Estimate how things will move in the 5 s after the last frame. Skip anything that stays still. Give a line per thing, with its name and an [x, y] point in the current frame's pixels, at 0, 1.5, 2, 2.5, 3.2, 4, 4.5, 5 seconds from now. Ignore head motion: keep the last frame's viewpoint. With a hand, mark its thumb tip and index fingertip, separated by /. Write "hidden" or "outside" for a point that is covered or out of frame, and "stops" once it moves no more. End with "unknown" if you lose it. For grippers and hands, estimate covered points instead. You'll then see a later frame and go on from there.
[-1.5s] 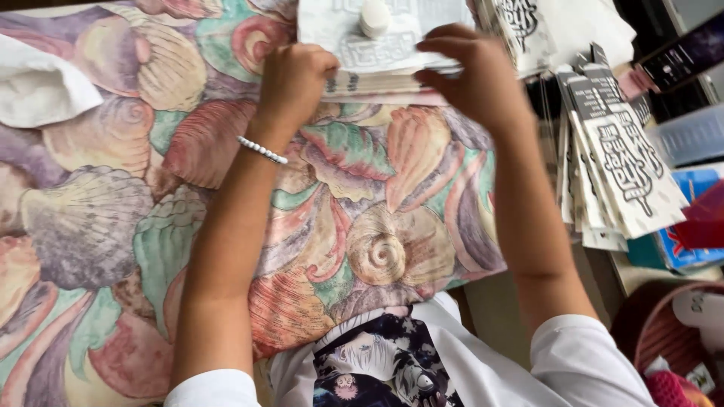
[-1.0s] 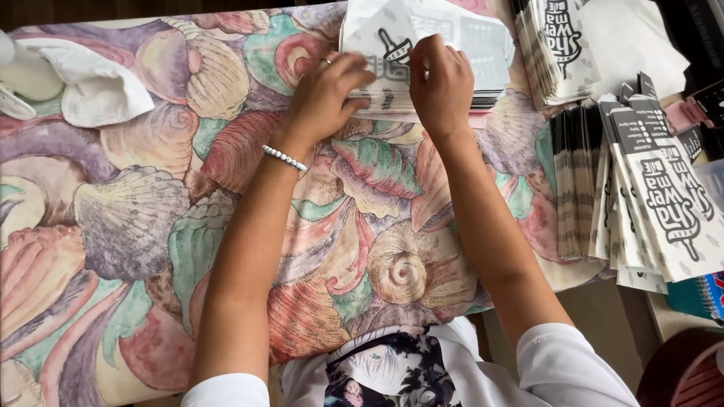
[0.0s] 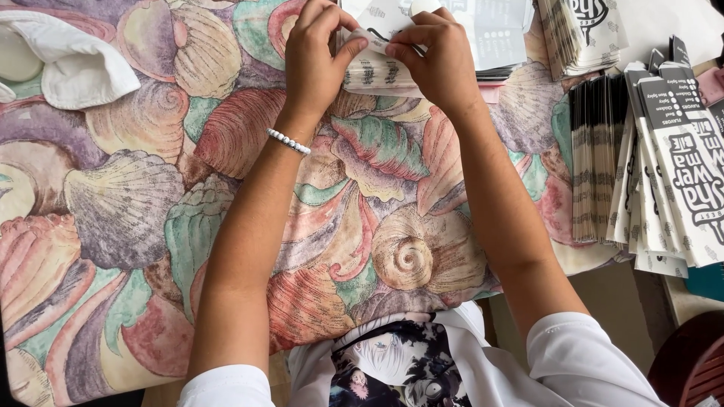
printed shawarma paper wrapper: [436, 28] [429, 24] [431, 8] [411, 47] [384, 101] [379, 111] [384, 101] [384, 103]
left hand: [369, 40]/[353, 29] [359, 35]/[353, 3] [376, 13]/[351, 11] unknown
right hand: [385, 47]/[391, 46] [383, 29]/[388, 35] [407, 22]/[416, 9] [431, 35]/[438, 17] [445, 98]/[451, 91] [445, 112]/[466, 59] [443, 110]/[465, 62] [440, 115]/[448, 85]

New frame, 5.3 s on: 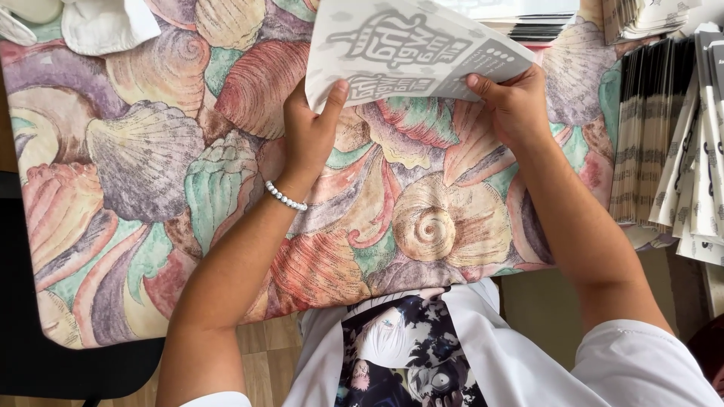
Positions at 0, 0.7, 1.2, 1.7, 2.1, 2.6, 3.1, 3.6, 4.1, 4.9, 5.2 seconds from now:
printed shawarma paper wrapper: [413, 54] [393, 59] [412, 186] [410, 182] [412, 182] [409, 183] [409, 187] [411, 188] [421, 183] stops
left hand: [340, 86]/[341, 73] [348, 109]/[351, 112] [343, 121]/[342, 113] [339, 133]/[339, 124] [335, 132]/[338, 129] [335, 133]/[344, 139] [348, 132]/[338, 138] [325, 127]/[327, 122] [355, 155]/[364, 125] [350, 143]/[386, 129] [358, 146]/[393, 127]
right hand: [469, 80]/[478, 54] [451, 15]/[453, 22] [396, 127]/[392, 120] [405, 119]/[396, 120] [408, 120]/[396, 122] [406, 129]/[383, 127] [409, 124]/[357, 127] [407, 130]/[358, 128] [472, 108]/[437, 116] [473, 120]/[412, 119] [474, 122]/[424, 121]

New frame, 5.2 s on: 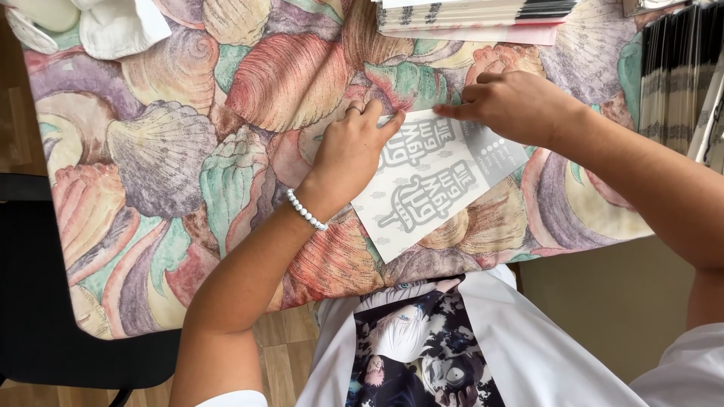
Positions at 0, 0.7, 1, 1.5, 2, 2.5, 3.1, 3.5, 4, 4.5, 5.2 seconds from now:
printed shawarma paper wrapper: [432, 173] [427, 177] [424, 168] [429, 172] [429, 171] [464, 58] [503, 137] [473, 131] [454, 119] [459, 134] [452, 143]
left hand: [367, 135]/[401, 115] [371, 139]/[393, 123] [367, 135]/[384, 125] [449, 139]/[442, 86] [441, 135]/[434, 102] [427, 83]/[426, 55] [393, 133]/[395, 105] [382, 124]/[379, 117] [356, 122]/[357, 115] [379, 177]/[384, 173] [376, 180]/[380, 179]
right hand: [485, 105]/[434, 107] [420, 120]/[407, 119] [498, 125]/[485, 117] [525, 112]/[518, 112] [546, 82]/[544, 74] [528, 88]/[532, 47] [496, 77]/[503, 72] [464, 84]/[463, 77] [537, 35]/[533, 37] [421, 193]/[417, 186] [417, 179]/[417, 177]

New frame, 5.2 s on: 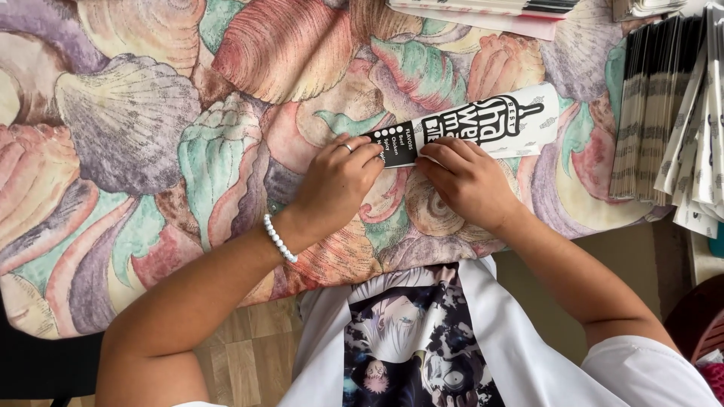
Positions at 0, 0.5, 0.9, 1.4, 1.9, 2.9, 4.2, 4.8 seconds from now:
left hand: [376, 164]/[380, 164] [376, 162]/[383, 166] [377, 172]/[386, 169] [376, 178]/[390, 172] [373, 168]/[388, 166] [392, 174]/[406, 167] [376, 169]/[400, 161] [378, 168]/[397, 162]
right hand: [421, 165]/[419, 164] [414, 168]/[406, 161] [418, 166]/[411, 166] [435, 170]/[430, 168] [466, 165]/[461, 165] [447, 162]/[439, 163] [499, 163]/[491, 160] [503, 161]/[496, 160]

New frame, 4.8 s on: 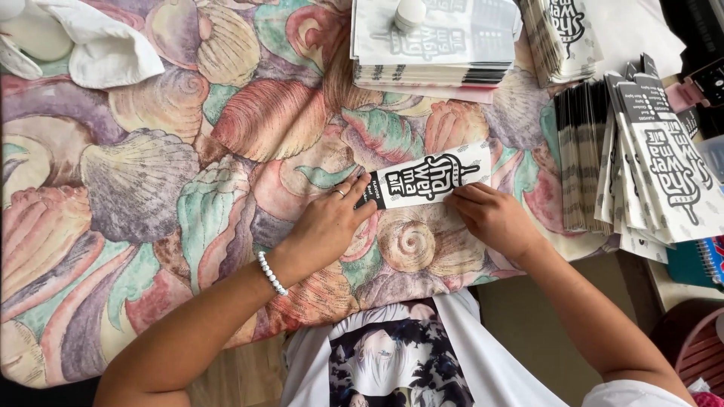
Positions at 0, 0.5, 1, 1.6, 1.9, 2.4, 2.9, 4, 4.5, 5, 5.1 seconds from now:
printed shawarma paper wrapper: [421, 181] [423, 175] [422, 177] [417, 176] [419, 176] [421, 175] [416, 176] [418, 187] [420, 176] [486, 212] [558, 162]
left hand: [350, 213]/[368, 208] [358, 209]/[371, 207] [360, 209]/[375, 203] [356, 216]/[372, 212] [346, 208]/[361, 207] [347, 219]/[377, 208] [347, 219]/[376, 206] [386, 183]/[382, 178] [362, 173]/[379, 164] [349, 183]/[327, 188] [332, 140]/[321, 156]
right hand: [458, 202]/[453, 202] [384, 183]/[377, 179] [467, 147]/[466, 150] [480, 200]/[467, 194] [482, 201]/[474, 198] [413, 214]/[407, 212] [458, 199]/[452, 192] [405, 180]/[411, 166] [436, 188]/[448, 149] [530, 181]/[528, 184] [614, 147]/[601, 153]

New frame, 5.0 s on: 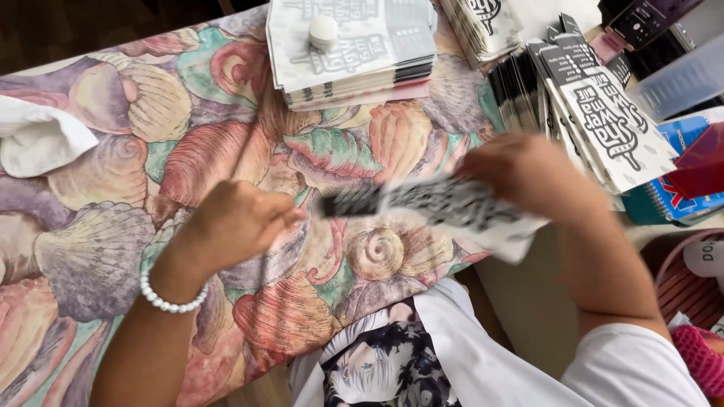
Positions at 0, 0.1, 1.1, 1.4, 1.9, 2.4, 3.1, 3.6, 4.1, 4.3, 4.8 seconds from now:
printed shawarma paper wrapper: [436, 207] [500, 139] [584, 107] stops
printed shawarma paper wrapper: [351, 40] [351, 40] [357, 22] [359, 26] [360, 35] [362, 40] [359, 42] [360, 40] [360, 39] stops
left hand: [298, 211]/[278, 219] [272, 173]/[266, 190] [301, 70]/[279, 39] [299, 83]/[295, 68] [299, 68]/[297, 66] [299, 69]/[273, 51] [287, 68]/[286, 62] [296, 64]/[291, 57] [292, 65]/[279, 37] [278, 57]/[252, 14] [301, 61]/[297, 34]
right hand: [472, 166]/[471, 169] [546, 114]/[538, 121] [331, 50]/[324, 48] [351, 46]/[338, 54] [309, 79]/[307, 71] [314, 68]/[318, 67] [310, 79]/[307, 69] [311, 62]/[310, 64] [312, 62]/[316, 65] [312, 61]/[324, 69] [319, 37]/[318, 38]

